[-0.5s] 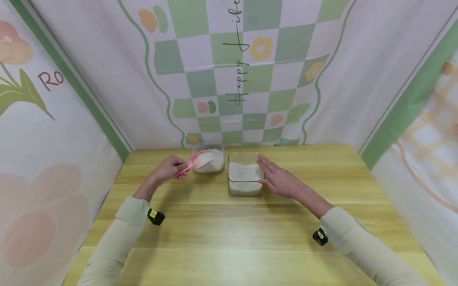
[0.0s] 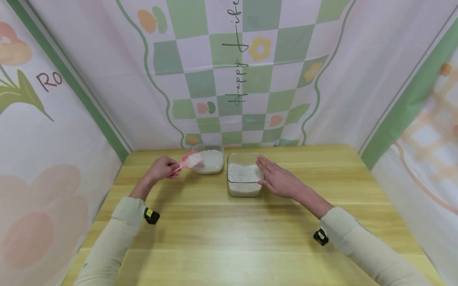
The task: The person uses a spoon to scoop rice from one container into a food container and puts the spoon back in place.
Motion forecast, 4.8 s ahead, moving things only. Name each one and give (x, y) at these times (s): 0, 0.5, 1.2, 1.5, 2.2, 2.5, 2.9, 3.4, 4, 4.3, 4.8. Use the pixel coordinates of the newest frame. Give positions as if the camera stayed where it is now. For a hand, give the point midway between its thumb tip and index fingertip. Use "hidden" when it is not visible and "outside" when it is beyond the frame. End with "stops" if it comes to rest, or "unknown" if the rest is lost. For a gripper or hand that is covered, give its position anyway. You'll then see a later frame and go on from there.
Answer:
pink plastic scoop: (188, 161) (185, 161) (186, 157) (187, 155) (191, 152) (196, 150) (199, 149) (203, 147) (222, 151) (234, 156) (246, 164)
left hand: (189, 168) (186, 168) (187, 165) (189, 162) (194, 159) (197, 157) (199, 156) (203, 155) (221, 154) (232, 160) (246, 163)

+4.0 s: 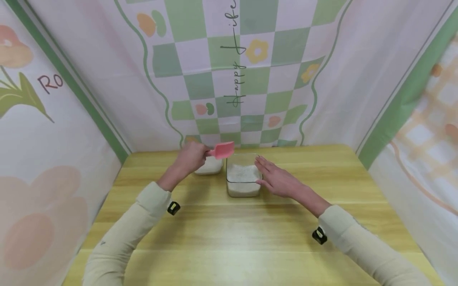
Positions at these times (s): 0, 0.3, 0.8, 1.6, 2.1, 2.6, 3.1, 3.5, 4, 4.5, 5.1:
pink plastic scoop: (221, 151) (233, 156) (245, 164) (246, 176) (247, 176) (243, 173) (240, 170) (232, 167) (223, 165) (210, 163) (200, 159)
left hand: (220, 154) (231, 160) (244, 163) (251, 170) (247, 173) (242, 172) (236, 171) (228, 170) (220, 169) (207, 168) (199, 164)

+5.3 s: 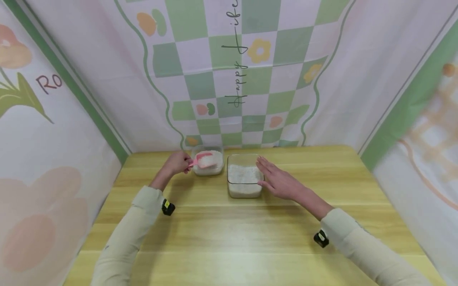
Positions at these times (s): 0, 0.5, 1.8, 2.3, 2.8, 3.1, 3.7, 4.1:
pink plastic scoop: (202, 160) (204, 158) (199, 150) (207, 149) (226, 155) (234, 158) (243, 169) (243, 175)
left hand: (201, 164) (203, 163) (198, 158) (208, 157) (223, 160) (230, 161) (246, 170) (249, 173)

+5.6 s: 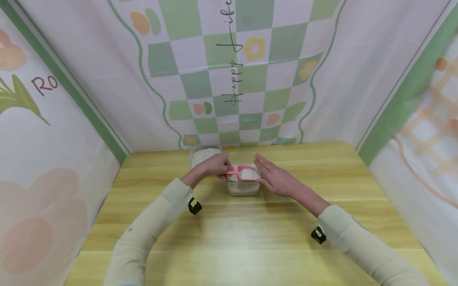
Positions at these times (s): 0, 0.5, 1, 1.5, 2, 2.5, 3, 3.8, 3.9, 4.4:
pink plastic scoop: (241, 172) (238, 171) (230, 166) (220, 163) (203, 162) (190, 163) (193, 161) (191, 161) (190, 161) (187, 161)
left hand: (240, 173) (234, 174) (228, 173) (217, 169) (203, 170) (190, 170) (192, 166) (191, 166) (190, 166) (187, 166)

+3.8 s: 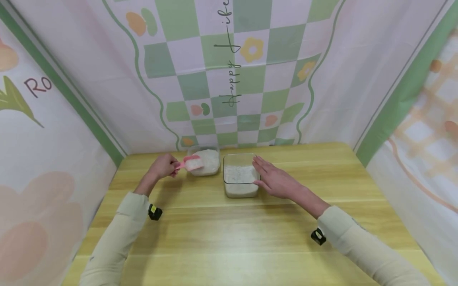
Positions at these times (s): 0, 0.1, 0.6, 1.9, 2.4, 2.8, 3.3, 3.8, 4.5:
pink plastic scoop: (189, 163) (188, 163) (184, 162) (186, 152) (202, 152) (226, 157) (243, 167) (244, 176) (244, 172)
left hand: (189, 167) (188, 167) (184, 168) (185, 161) (200, 158) (223, 161) (244, 166) (247, 171) (243, 172)

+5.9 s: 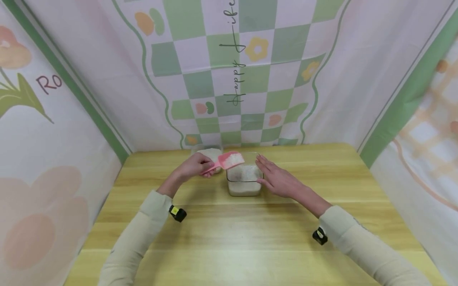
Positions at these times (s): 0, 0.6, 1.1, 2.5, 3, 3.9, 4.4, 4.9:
pink plastic scoop: (225, 162) (206, 157) (196, 154) (193, 151) (196, 150) (203, 154) (205, 154) (207, 152)
left hand: (224, 169) (207, 165) (198, 163) (197, 161) (200, 159) (204, 160) (204, 161) (203, 157)

